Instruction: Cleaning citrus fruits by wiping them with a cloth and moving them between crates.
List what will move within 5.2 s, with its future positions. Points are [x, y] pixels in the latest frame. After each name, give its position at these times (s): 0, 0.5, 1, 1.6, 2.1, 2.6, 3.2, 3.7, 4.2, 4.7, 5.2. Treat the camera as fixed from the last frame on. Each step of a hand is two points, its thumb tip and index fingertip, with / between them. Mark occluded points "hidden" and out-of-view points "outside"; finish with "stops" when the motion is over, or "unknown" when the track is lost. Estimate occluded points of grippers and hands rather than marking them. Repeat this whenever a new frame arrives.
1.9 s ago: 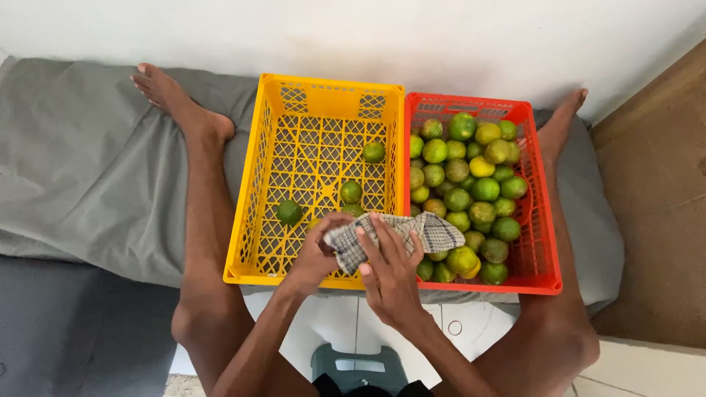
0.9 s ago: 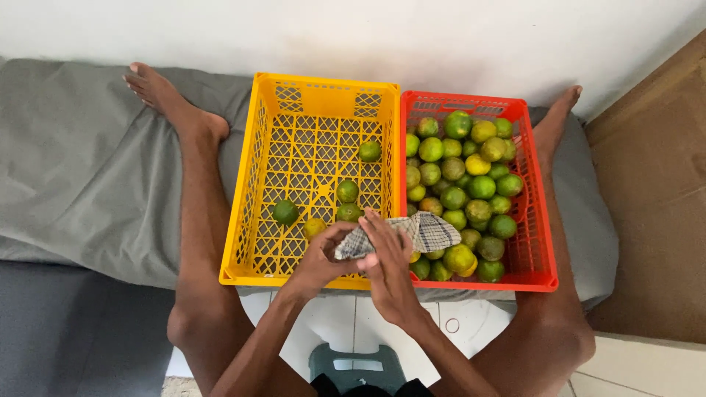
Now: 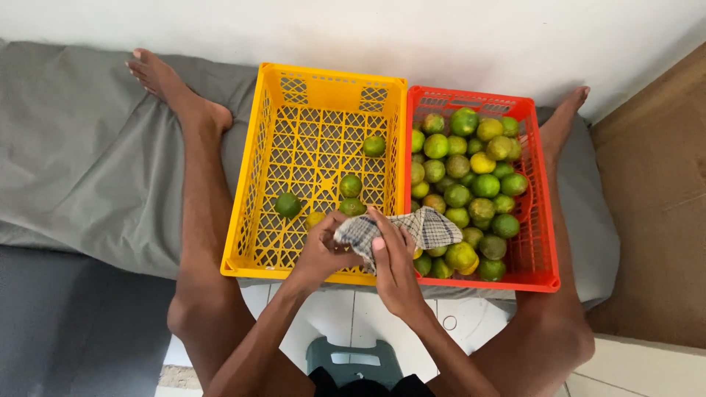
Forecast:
green citrus fruit: [363, 240] [359, 230] [355, 225] [358, 242] [358, 236] [358, 230] hidden hidden [362, 248] hidden hidden
left hand: [367, 254]/[354, 225] [365, 248]/[362, 216] [358, 246]/[354, 211] [370, 262]/[364, 219] [362, 250]/[355, 214] [366, 253]/[358, 212] [366, 256]/[362, 218] [367, 259]/[361, 223] [369, 267]/[367, 230] [366, 257]/[364, 218] [369, 256]/[362, 223]
right hand: [379, 240]/[369, 207] [383, 241]/[373, 210] [377, 247]/[375, 213] [382, 246]/[373, 209] [379, 244]/[366, 206] [384, 253]/[376, 211] [370, 258]/[366, 219] [377, 247]/[371, 213] [384, 242]/[368, 218] [382, 245]/[377, 214] [383, 250]/[376, 215]

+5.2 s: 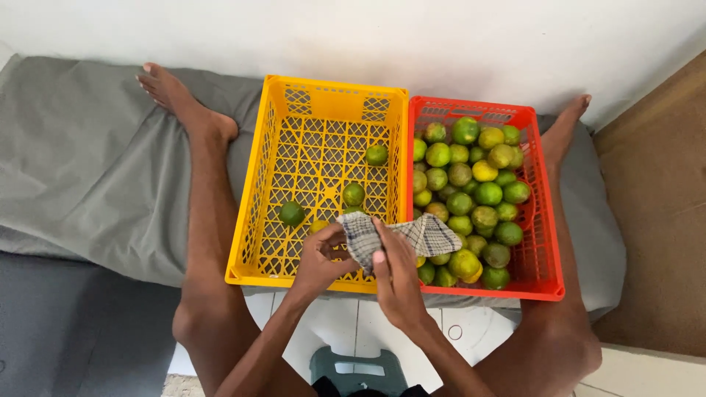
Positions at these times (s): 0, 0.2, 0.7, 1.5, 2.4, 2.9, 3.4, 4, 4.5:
checkered cloth: [402, 237] [403, 240] [418, 236] [404, 236] stops
green citrus fruit: hidden hidden [363, 251] [358, 249] [357, 238] [357, 236] [365, 256] [356, 231] [361, 235]
left hand: [367, 261]/[360, 228] [369, 277]/[369, 238] [363, 272]/[361, 230] [364, 268]/[360, 228] [362, 260]/[350, 225] [356, 262]/[352, 222] [371, 273]/[361, 232] [362, 250]/[350, 215] [362, 265]/[358, 221]
right hand: [380, 254]/[373, 220] [377, 252]/[366, 217] [393, 237]/[376, 222] [378, 253]/[371, 218] [378, 255]/[369, 230] [370, 262]/[370, 229] [378, 254]/[367, 217] [378, 251]/[373, 217] [372, 265]/[365, 231]

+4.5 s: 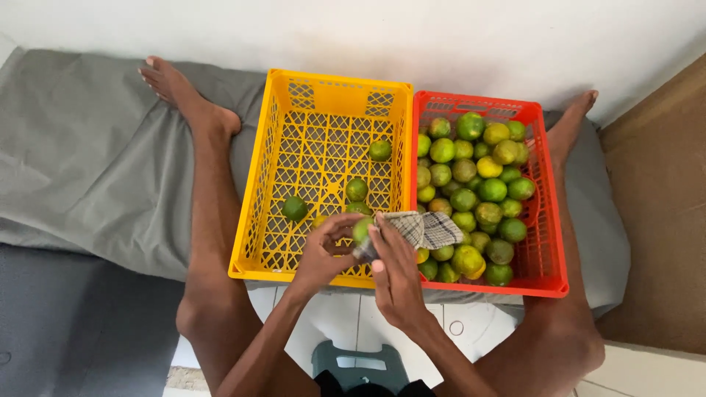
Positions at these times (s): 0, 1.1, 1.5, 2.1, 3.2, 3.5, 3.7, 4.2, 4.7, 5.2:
green citrus fruit: [364, 232] [373, 243] [380, 235] hidden [387, 214] [385, 222] [384, 227] [386, 250] [376, 234] [370, 232]
left hand: [365, 261]/[362, 217] [377, 266]/[375, 230] [381, 261]/[381, 219] [373, 251]/[365, 213] [396, 231]/[383, 192] [392, 253]/[383, 208] [396, 250]/[385, 208] [389, 264]/[377, 220] [382, 253]/[372, 213] [379, 253]/[368, 216]
right hand: [376, 261]/[369, 227] [390, 235]/[376, 212] [397, 239]/[390, 206] [385, 244]/[381, 215] [414, 204]/[393, 184] [400, 228]/[387, 202] [413, 228]/[402, 206] [413, 238]/[390, 207] [404, 231]/[384, 207] [392, 238]/[386, 206]

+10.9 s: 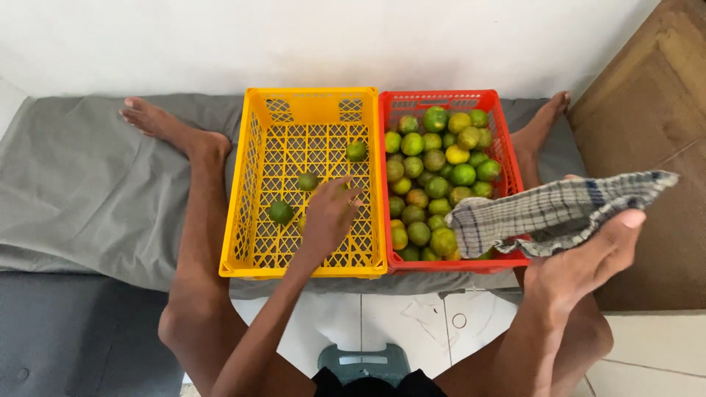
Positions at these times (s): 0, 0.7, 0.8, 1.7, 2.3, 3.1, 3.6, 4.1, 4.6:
checkered cloth: [552, 214] [503, 205] [474, 200] [386, 207] [387, 210] [381, 212] [384, 211] stops
green citrus fruit: [418, 233] [432, 214] [417, 205] [359, 226] [349, 202] [342, 205] [351, 226] [346, 211] [349, 211]
left hand: [359, 204]/[360, 189] [435, 231]/[421, 204] [425, 226]/[417, 192] [364, 241]/[360, 201] [352, 219]/[348, 187] [348, 223]/[344, 190] [358, 240]/[357, 206] [354, 230]/[347, 195] [355, 229]/[349, 195]
right hand: [637, 224]/[595, 193] [533, 185]/[520, 186] [491, 181]/[480, 190] [380, 214]/[372, 190] [369, 218]/[377, 202] [355, 215]/[362, 187] [364, 214]/[357, 184] [372, 212]/[373, 204] [364, 215]/[364, 191]

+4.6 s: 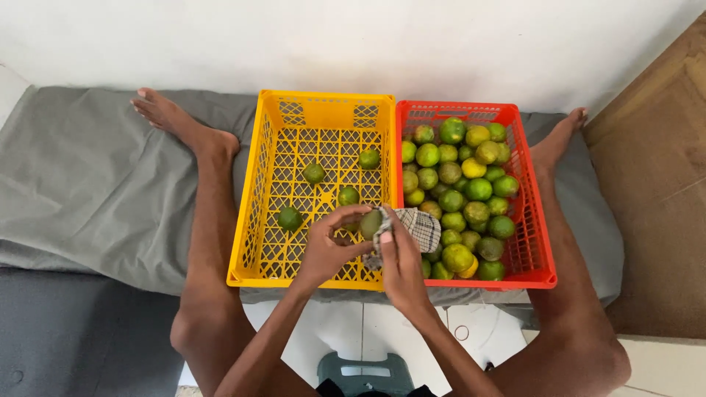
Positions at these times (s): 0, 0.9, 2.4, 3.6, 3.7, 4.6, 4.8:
checkered cloth: [410, 230] [411, 228] [405, 243] [404, 229] [402, 231] [401, 231] [398, 238]
green citrus fruit: [372, 224] [378, 226] [375, 228] [367, 224] [364, 221] [371, 239] [366, 234]
left hand: [377, 242]/[371, 206] [379, 243]/[375, 208] [379, 248]/[376, 210] [371, 247]/[369, 208] [362, 246]/[355, 200] [370, 258]/[370, 219] [366, 251]/[365, 214]
right hand: [389, 229]/[386, 203] [397, 217]/[397, 207] [392, 235]/[392, 204] [393, 230]/[369, 236] [382, 242]/[379, 227] [382, 222]/[386, 212] [388, 249]/[384, 238]

